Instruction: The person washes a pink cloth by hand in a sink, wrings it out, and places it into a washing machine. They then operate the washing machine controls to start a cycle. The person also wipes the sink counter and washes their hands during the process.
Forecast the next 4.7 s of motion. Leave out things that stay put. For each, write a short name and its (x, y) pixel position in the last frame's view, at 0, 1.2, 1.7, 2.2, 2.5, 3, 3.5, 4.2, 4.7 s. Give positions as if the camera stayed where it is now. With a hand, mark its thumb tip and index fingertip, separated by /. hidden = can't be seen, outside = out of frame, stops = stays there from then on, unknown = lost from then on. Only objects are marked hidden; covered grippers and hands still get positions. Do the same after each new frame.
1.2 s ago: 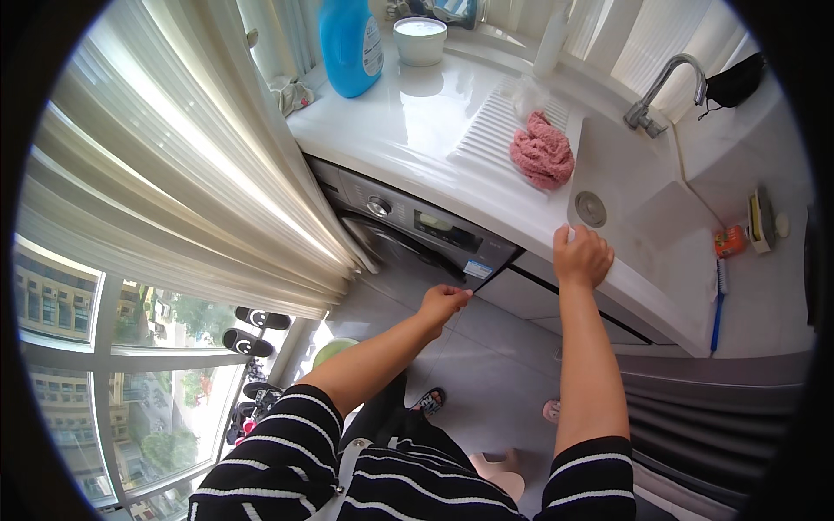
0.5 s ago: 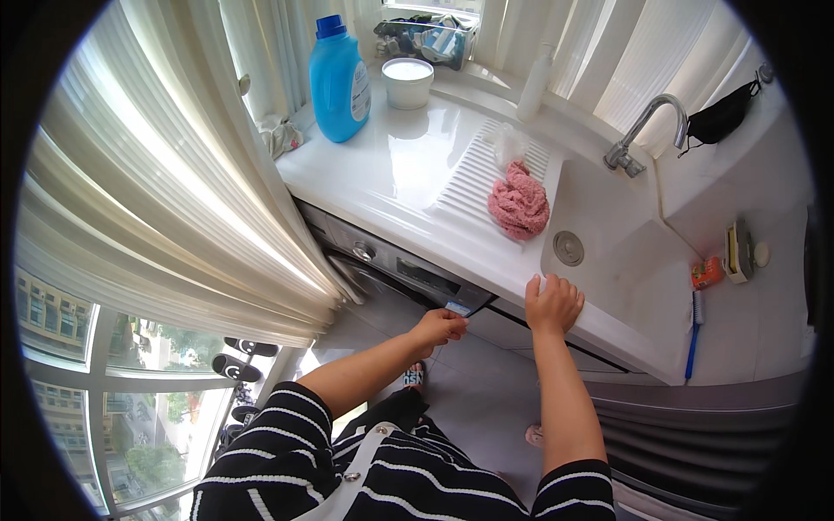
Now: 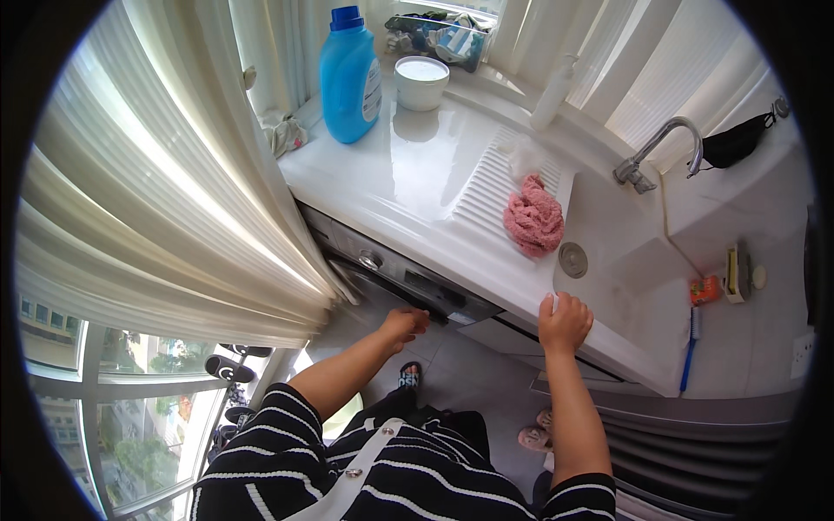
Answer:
left hand: (426, 319)/(426, 315) (396, 311)/(395, 313) (395, 324)/(394, 325) (412, 358)/(409, 358) (403, 393)/(400, 393) (390, 409)/(387, 407) (465, 363)/(461, 362) (617, 247)/(610, 248) (607, 241)/(598, 243)
right hand: (549, 298)/(559, 298) (553, 296)/(562, 297) (551, 292)/(562, 292) (609, 337)/(622, 324) (617, 344)/(633, 330) (616, 343)/(632, 328) (613, 349)/(630, 335) (637, 262)/(641, 263) (635, 190)/(633, 189)

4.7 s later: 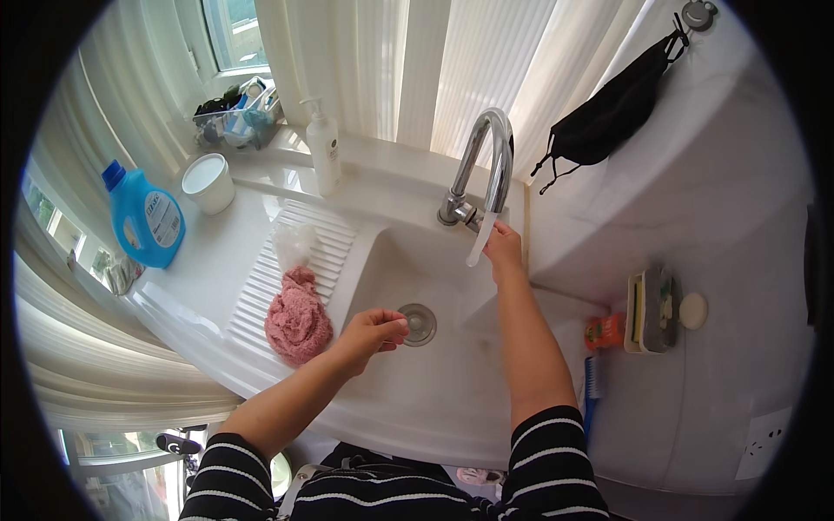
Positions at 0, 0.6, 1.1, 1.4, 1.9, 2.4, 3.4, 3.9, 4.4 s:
pink cloth: (298, 319) (298, 319) (298, 319) (298, 319) (303, 306) (437, 332) (437, 322) (426, 324) (447, 345)
left hand: (405, 322)/(403, 321) (414, 290)/(423, 306) (427, 283)/(454, 290) (435, 285)/(455, 296) (323, 325)/(316, 298) (425, 308)/(431, 300) (435, 304)/(440, 297) (416, 292)/(440, 304) (444, 310)/(450, 317)
right hand: (478, 222)/(487, 217) (432, 283)/(427, 296) (427, 264)/(417, 280) (431, 258)/(415, 266) (419, 326)/(416, 331) (454, 314)/(437, 316) (461, 307)/(450, 323) (433, 305)/(438, 300) (460, 311)/(453, 321)

